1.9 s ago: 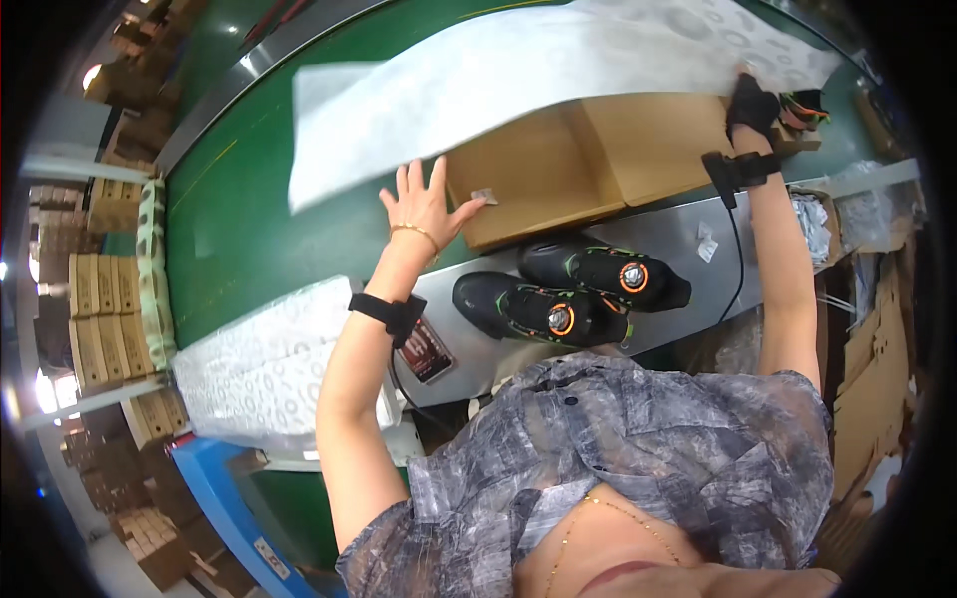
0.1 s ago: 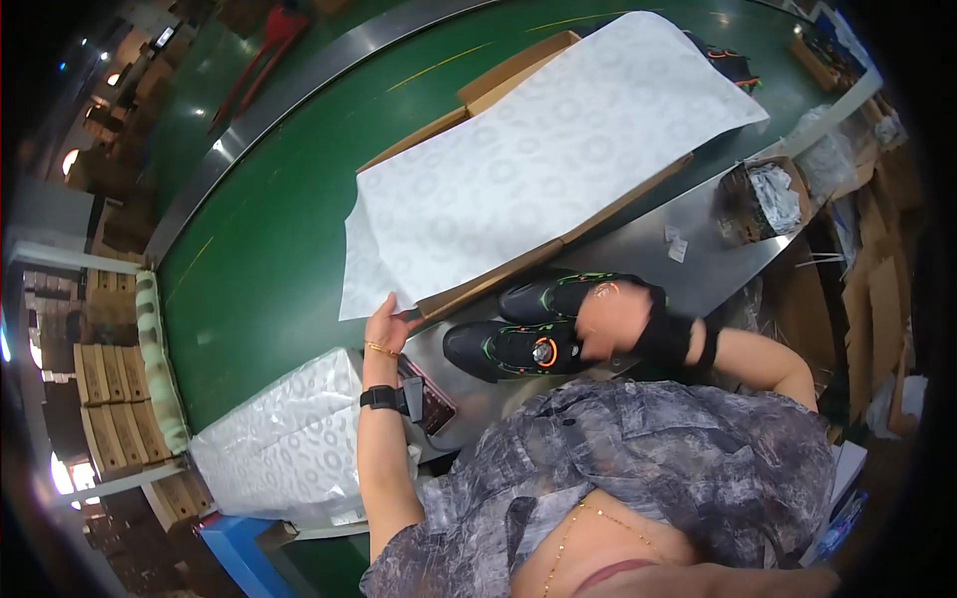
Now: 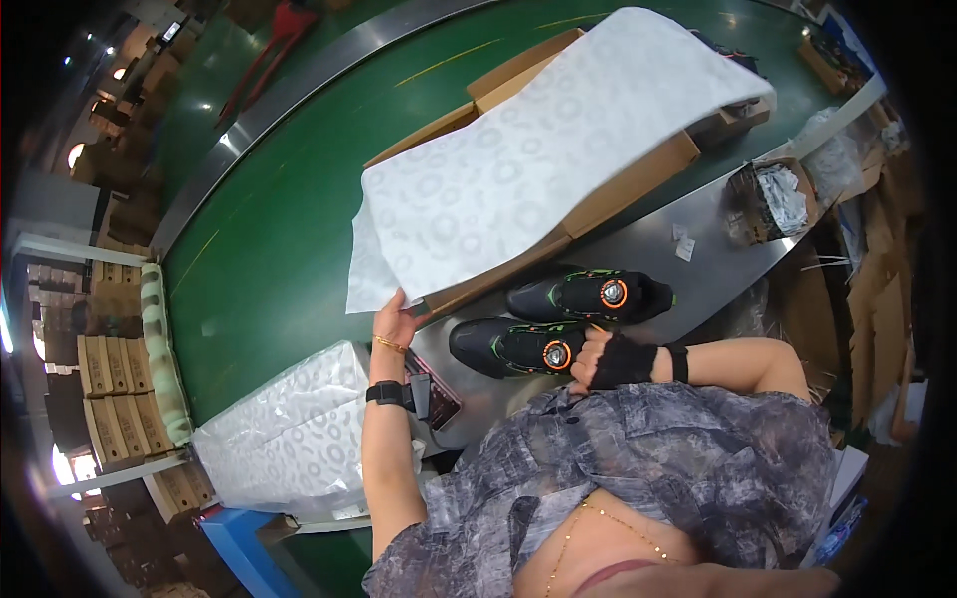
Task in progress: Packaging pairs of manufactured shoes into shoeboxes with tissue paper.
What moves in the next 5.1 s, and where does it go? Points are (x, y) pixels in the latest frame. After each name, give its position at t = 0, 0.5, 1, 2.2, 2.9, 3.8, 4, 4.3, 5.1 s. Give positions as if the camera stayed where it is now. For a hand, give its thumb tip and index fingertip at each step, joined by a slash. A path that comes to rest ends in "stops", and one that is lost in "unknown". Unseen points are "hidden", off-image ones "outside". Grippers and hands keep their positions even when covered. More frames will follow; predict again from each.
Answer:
brown cardboard shoebox: (568, 221) (568, 221) (568, 221) (568, 221) (568, 221) (568, 221) (568, 221) (568, 221) (395, 216)
white patterned tissue sheet: (538, 157) (446, 189) (453, 165) (470, 172) (497, 176) (419, 200) (418, 219) (456, 158) (360, 265)
black and green sneaker: (523, 348) (491, 347) (567, 78) hidden hidden hidden hidden hidden hidden
black and green sneaker: (588, 296) (588, 296) (588, 296) (588, 296) (582, 284) (431, 363) (336, 325) (360, 225) hidden
left hand: (398, 292)/(407, 286) (388, 308)/(397, 304) (395, 301)/(398, 299) (425, 290)/(416, 263) (516, 309)/(496, 290) (447, 450)/(443, 417) (375, 397)/(401, 373) (386, 249)/(424, 249) (388, 320)/(406, 321)
right hand: (578, 382)/(590, 368) (562, 362)/(569, 343) (601, 157)/(616, 94) (425, 289)/(424, 271) (635, 326)/(641, 296) (456, 241)/(423, 219) (482, 200)/(475, 192) (560, 177)/(539, 158) (503, 244)/(480, 214)

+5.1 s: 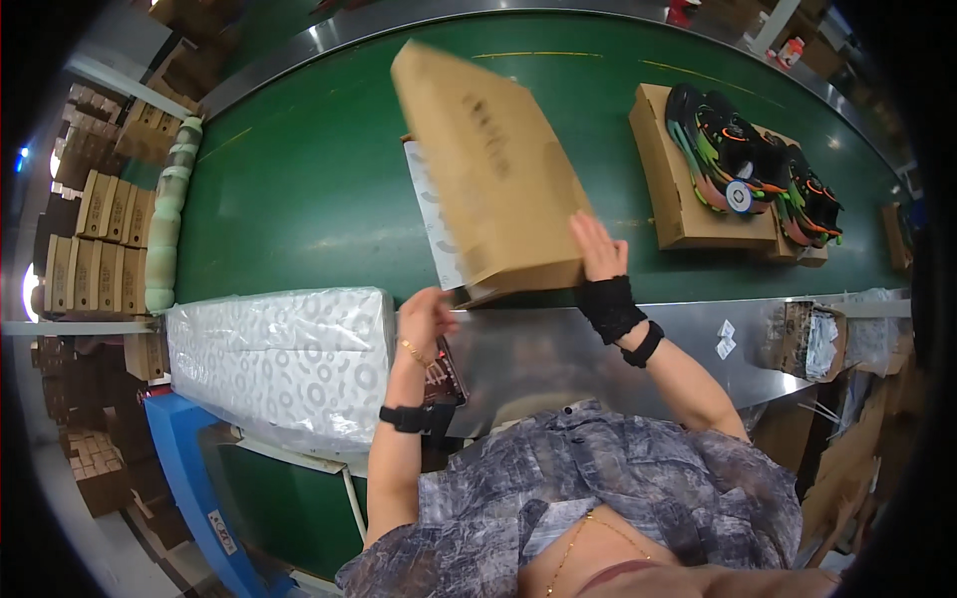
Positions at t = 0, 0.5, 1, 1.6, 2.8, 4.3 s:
brown cardboard shoebox: (493, 187) (496, 198) (330, 283) (289, 518) hidden hidden
brown cardboard shoebox: (695, 187) (695, 187) (695, 187) (695, 187) (622, 163) (559, 192)
black and green sneaker: (706, 147) (706, 147) (706, 147) (686, 148) (604, 393) (604, 393)
black and green sneaker: (745, 147) (745, 147) (745, 147) (725, 134) (599, 337) (599, 337)
left hand: (434, 286)/(450, 293) (435, 242)/(449, 247) (288, 408)/(303, 372) (304, 493)/(322, 470) (571, 299)/(550, 240) (405, 257)/(405, 247)
right hand: (582, 266)/(577, 228) (568, 260)/(542, 233) (705, 208)/(712, 202) (730, 168)/(732, 165) (678, 257)/(699, 207) (709, 248)/(705, 238)

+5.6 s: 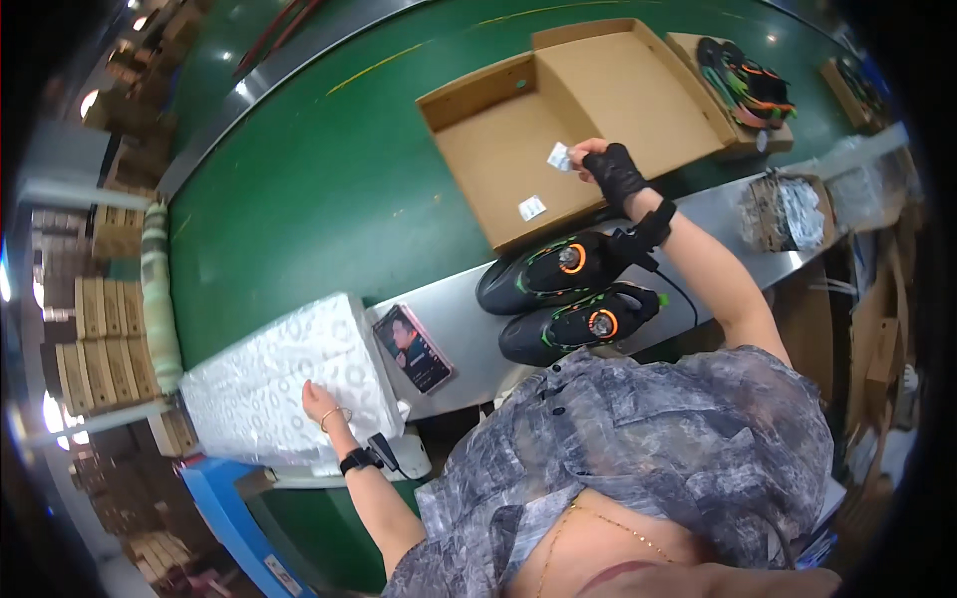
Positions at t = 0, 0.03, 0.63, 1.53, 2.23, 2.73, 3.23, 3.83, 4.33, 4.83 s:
black and green sneaker: (580, 324) (580, 324) (580, 324) (580, 324) (580, 324) (555, 325) (495, 72) (636, 85) (417, 198) hidden
white patterned tissue sheet: hidden hidden (299, 371) (383, 195) (565, 115) (511, 142) (435, 167) (454, 158) (428, 123) (437, 149)
small white desiccant packet: (561, 157) (557, 159) (670, 231) hidden (663, 236) stops
left hand: (318, 379)/(306, 377) (320, 388)/(305, 387) (289, 396)/(292, 401) (457, 176)/(397, 129) (410, 213)/(424, 222) (396, 234)/(392, 231) (343, 261)/(335, 262) (339, 270)/(331, 272) (368, 210)/(359, 210) (498, 204)/(479, 200)
right hand: (573, 155)/(572, 156) (569, 154)/(568, 155) (675, 226)/(680, 222) (526, 98)/(531, 116) (717, 138)/(730, 141) (624, 318)/(622, 313) (520, 64)/(500, 70) (680, 147)/(681, 109) (427, 214)/(431, 211) (612, 168)/(616, 155)

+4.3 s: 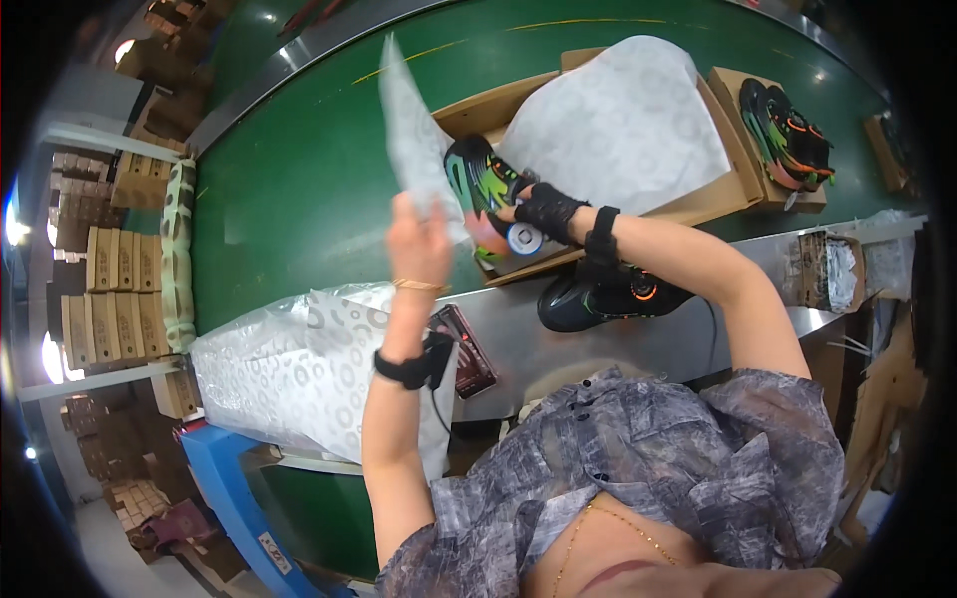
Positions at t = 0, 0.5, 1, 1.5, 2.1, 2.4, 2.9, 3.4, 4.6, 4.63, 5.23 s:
brown cardboard shoebox: (591, 164) (591, 164) (591, 164) (591, 164) (574, 156) (513, 148) (527, 171) (519, 185) (389, 557) (389, 557) hidden
black and green sneaker: (613, 299) (613, 299) (603, 298) (450, 218) (485, 156) hidden hidden hidden hidden hidden hidden
white patterned tissue sheet: (576, 135) (559, 159) (582, 174) (582, 174) (582, 174) (582, 174) hidden hidden hidden hidden hidden
brown cardboard shoebox: (766, 157) (766, 157) (766, 157) (766, 157) (766, 157) (766, 157) (766, 157) (766, 157) (766, 157) (766, 157) (735, 152)
black and green sneaker: (773, 138) (773, 138) (773, 138) (773, 138) (773, 138) (773, 138) (773, 138) (773, 138) (593, 335) (592, 343) (596, 349)
black and green sneaker: (803, 136) (803, 136) (803, 136) (803, 136) (803, 136) (803, 136) (803, 136) (803, 136) (604, 277) (601, 286) (593, 293)
left hand: (441, 202)/(428, 200) (574, 218)/(552, 208) (569, 350)/(546, 293) (501, 317)/(474, 286) (561, 237)/(551, 219) (394, 242)/(414, 239) (474, 240)/(471, 251) (417, 279)/(442, 254) (428, 345)/(424, 320) (440, 339)/(435, 314) (602, 254)/(578, 216)
right hand: (500, 216)/(501, 212) (694, 205)/(697, 191) (659, 312)/(658, 304) (650, 284)/(646, 256) (627, 233)/(620, 226) (606, 222)/(605, 184) (610, 234)/(587, 211) (670, 202)/(679, 168) (639, 320)/(654, 315) (635, 323)/(649, 317) (717, 208)/(724, 168)

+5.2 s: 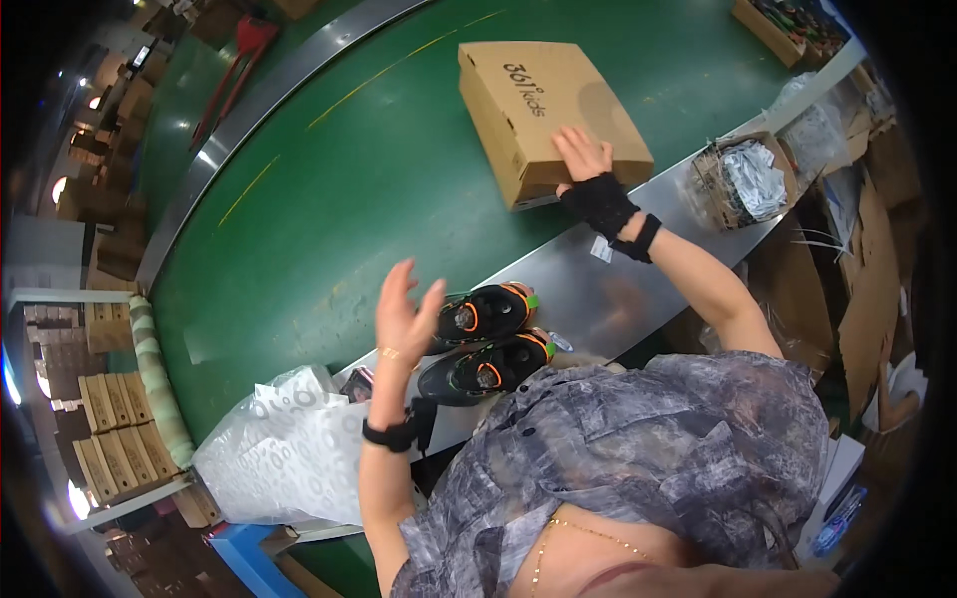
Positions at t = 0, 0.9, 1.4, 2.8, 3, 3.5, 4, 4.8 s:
brown cardboard shoebox: (550, 120) (446, 206) stops
white patterned tissue sheet: hidden (313, 453) (316, 451) (299, 252) (402, 136) (540, 53) (578, 80) (437, 159)
small white desiccant packet: (601, 250) (606, 249) (495, 174) (400, 210) (400, 210) (400, 210) (400, 210) hidden
left hand: (434, 290)/(405, 264) (386, 337)/(348, 323) (333, 450)/(320, 453) (223, 301)/(183, 318) (282, 251)/(223, 251) (354, 240)/(333, 240) (414, 144)/(459, 172) (249, 270)/(257, 260)
right hand: (567, 182)/(555, 139) (614, 244)/(615, 227) (523, 203)/(507, 174) (500, 74)/(490, 47) (609, 25)/(585, 25) (715, 60)/(722, 48) (718, 180)/(713, 152) (692, 78)/(709, 53)

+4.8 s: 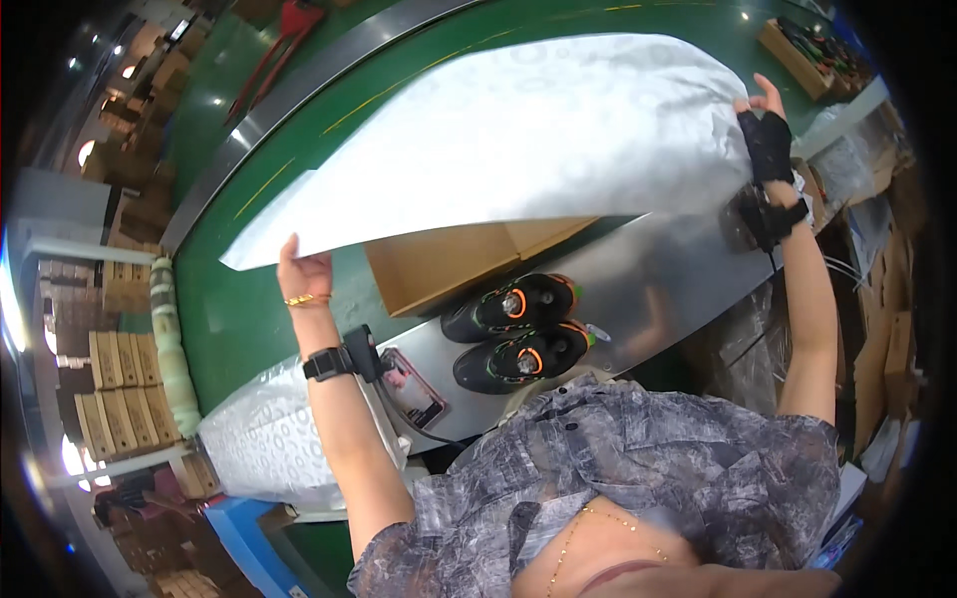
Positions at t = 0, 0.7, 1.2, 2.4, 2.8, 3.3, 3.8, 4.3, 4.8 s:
brown cardboard shoebox: (478, 247) (478, 247) (478, 247) (478, 247) (478, 247) (478, 247) (478, 247) (478, 247) (474, 191)
black and green sneaker: (522, 359) (522, 359) (450, 346) hidden hidden (409, 301) (409, 301) hidden hidden
black and green sneaker: (508, 308) (508, 308) (508, 308) (508, 308) (508, 308) (508, 308) (517, 310) (354, 234) (436, 228)
white patterned tissue sheet: (516, 142) (475, 189) (477, 172) (465, 163) (469, 169) (460, 173) (433, 176) (471, 157) (430, 205)
left hand: (294, 235)/(302, 226) (383, 313)/(386, 313) (409, 308)/(411, 312) (422, 226)/(404, 230) (430, 233)/(400, 203) (491, 354)/(458, 309) (503, 359)/(465, 320) (392, 280)/(404, 275) (488, 244)/(492, 255)
right hand: (738, 102)/(754, 80) (595, 270)/(587, 254) (536, 350)/(527, 337) (553, 190)/(562, 165) (522, 185)/(544, 158) (551, 170)/(550, 158) (476, 165)/(506, 161) (487, 218)/(510, 215) (546, 263)/(541, 259)

